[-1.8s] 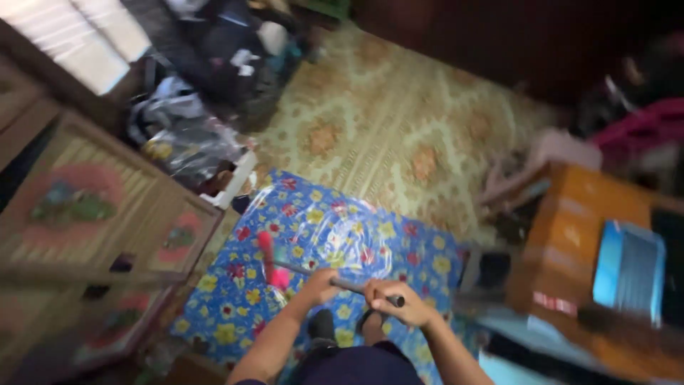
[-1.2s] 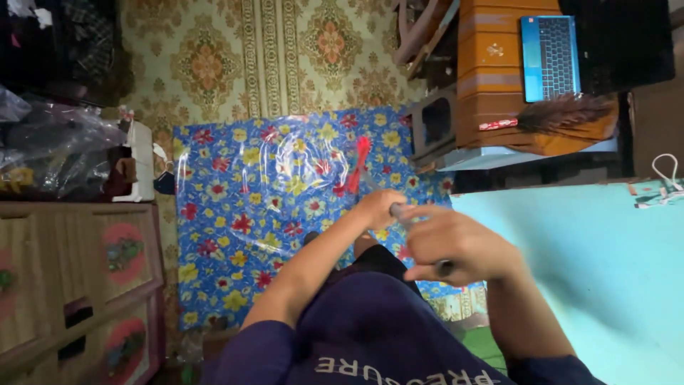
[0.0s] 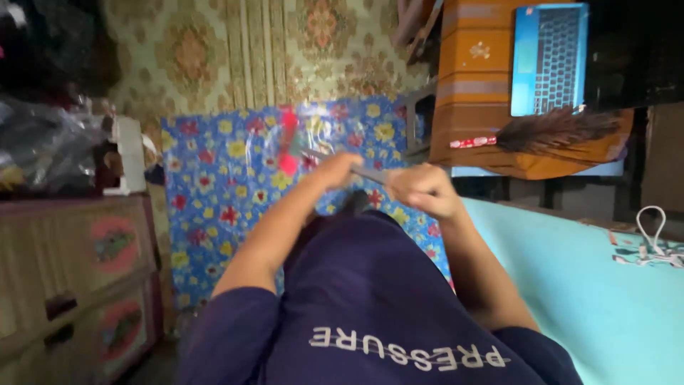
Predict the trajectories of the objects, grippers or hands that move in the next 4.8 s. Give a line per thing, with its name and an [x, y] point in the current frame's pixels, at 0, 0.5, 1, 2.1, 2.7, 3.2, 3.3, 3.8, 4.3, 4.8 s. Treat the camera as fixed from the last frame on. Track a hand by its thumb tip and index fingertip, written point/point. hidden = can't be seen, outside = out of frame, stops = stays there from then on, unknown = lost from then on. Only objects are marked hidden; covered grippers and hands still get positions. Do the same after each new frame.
red broom with grey handle: [318, 156] [326, 100] [264, 42] outside outside outside outside outside outside outside
left hand: [356, 174]/[355, 171] [378, 141]/[379, 132] [335, 97]/[328, 95] [310, 37]/[307, 37] outside outside outside outside outside outside
right hand: [411, 199]/[417, 204] [501, 137]/[489, 158] outside/[352, 59] outside outside outside outside outside outside outside

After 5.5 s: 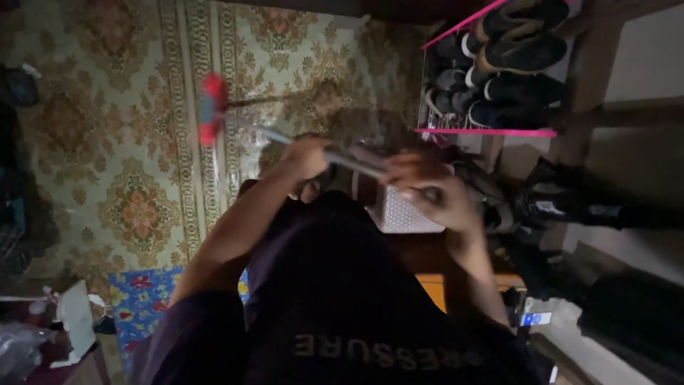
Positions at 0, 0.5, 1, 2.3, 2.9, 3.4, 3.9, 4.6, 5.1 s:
red broom with grey handle: [280, 138] [348, 69] [97, 37] outside outside outside [199, 102] [169, 99] [120, 92]
left hand: [326, 161]/[326, 154] [389, 122]/[386, 120] [204, 62]/[198, 59] outside outside outside [174, 95]/[192, 88] [134, 98]/[150, 127] outside/[29, 103]
right hand: [400, 199]/[399, 194] [375, 149]/[388, 152] [132, 47]/[159, 51] outside outside outside outside [2, 45]/[8, 87] outside

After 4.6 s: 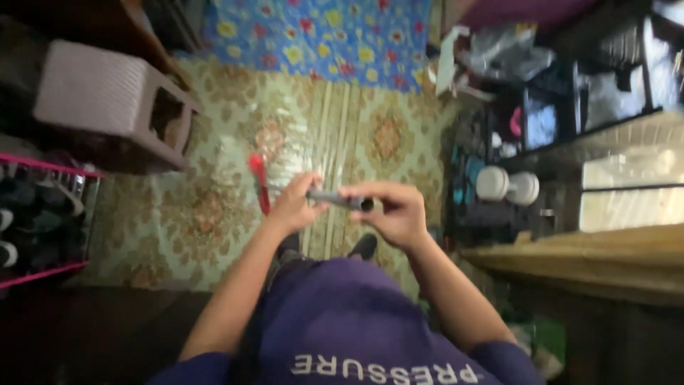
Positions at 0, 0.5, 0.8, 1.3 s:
left hand: [326, 201]/[321, 181] [357, 214]/[360, 191] [338, 203]/[335, 199] [348, 200]/[343, 197]
right hand: [351, 216]/[353, 193] [358, 213]/[370, 187] [367, 208]/[375, 194] [372, 191]/[379, 187]

